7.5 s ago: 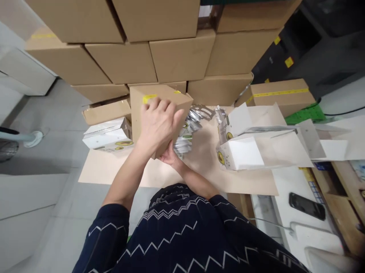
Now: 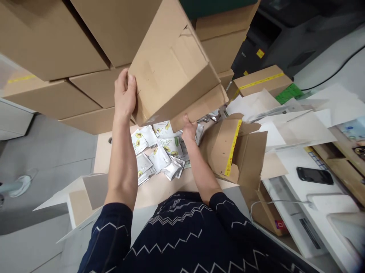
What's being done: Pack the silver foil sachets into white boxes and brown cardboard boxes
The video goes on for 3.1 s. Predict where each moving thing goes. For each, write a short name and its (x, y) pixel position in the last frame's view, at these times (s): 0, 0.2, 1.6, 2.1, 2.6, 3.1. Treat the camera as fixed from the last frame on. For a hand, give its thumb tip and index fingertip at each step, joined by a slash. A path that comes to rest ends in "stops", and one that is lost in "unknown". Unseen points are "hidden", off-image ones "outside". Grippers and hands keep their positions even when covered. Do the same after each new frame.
plain brown cardboard box: (174, 68) (173, 67) (137, 104) (134, 154) (148, 200) (134, 246)
left hand: (133, 76)/(130, 70) (130, 73)/(121, 59) (144, 182)/(137, 181) unknown
right hand: (185, 114)/(185, 114) (184, 112)/(183, 112) (185, 134)/(182, 131) (177, 156)/(170, 144) (174, 187)/(163, 188) (158, 211)/(148, 224)

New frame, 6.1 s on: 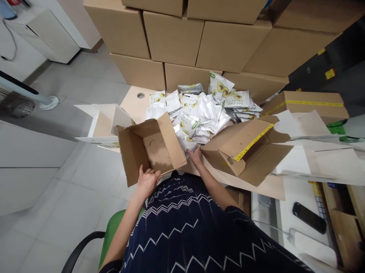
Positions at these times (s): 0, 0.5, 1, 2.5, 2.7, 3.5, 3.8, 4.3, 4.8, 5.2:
silver foil sachet: (188, 146) (188, 146) (187, 143) (165, 171) (164, 171) (167, 168) (168, 167) stops
silver foil sachet: hidden hidden hidden hidden hidden (181, 133) (183, 131) (192, 136) (190, 140) (187, 140)
left hand: (162, 176)/(158, 178) (163, 176)/(159, 178) (164, 175)/(162, 177) (162, 172)/(159, 166) (163, 171)/(159, 164) (162, 171)/(161, 169) (163, 170)/(162, 169) (164, 169)/(163, 166) stops
right hand: (188, 150)/(195, 145) (181, 142)/(175, 136) (182, 141)/(183, 141) (160, 173)/(162, 173) (160, 170)/(162, 171) unknown

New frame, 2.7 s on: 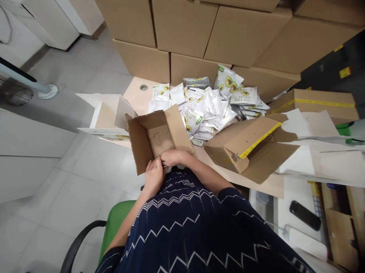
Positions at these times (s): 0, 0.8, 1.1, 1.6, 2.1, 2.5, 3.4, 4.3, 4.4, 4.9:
silver foil sachet: (167, 165) (169, 162) (170, 161) (171, 160) stops
silver foil sachet: hidden (185, 127) (187, 126) (196, 132) (194, 135) (192, 135) hidden (160, 153) (161, 156) (164, 155)

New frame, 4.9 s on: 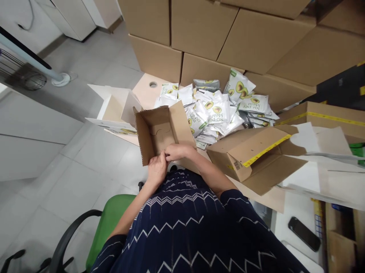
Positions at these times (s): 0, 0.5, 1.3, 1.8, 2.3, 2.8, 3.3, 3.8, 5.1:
silver foil sachet: hidden hidden hidden (195, 141) (204, 123) (162, 140) (161, 148) (164, 152) (170, 150)
left hand: (168, 160)/(164, 152) (168, 161)/(167, 161) (168, 160)/(167, 160) (169, 160)/(167, 160) (169, 160)/(167, 161) (169, 161)/(168, 161) (170, 161)/(168, 155) (169, 160)/(165, 156) (170, 160)/(170, 153)
right hand: (167, 159)/(169, 160) (197, 124)/(194, 127) unknown

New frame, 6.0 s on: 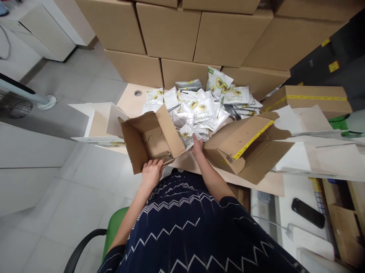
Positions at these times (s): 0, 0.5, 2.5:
plain brown cardboard box: (152, 139) (152, 138) (163, 139)
silver foil sachet with avocado print: (188, 137) (191, 126) (168, 157)
left hand: (164, 166)/(164, 161) (165, 166)/(165, 162) (171, 164)/(168, 154)

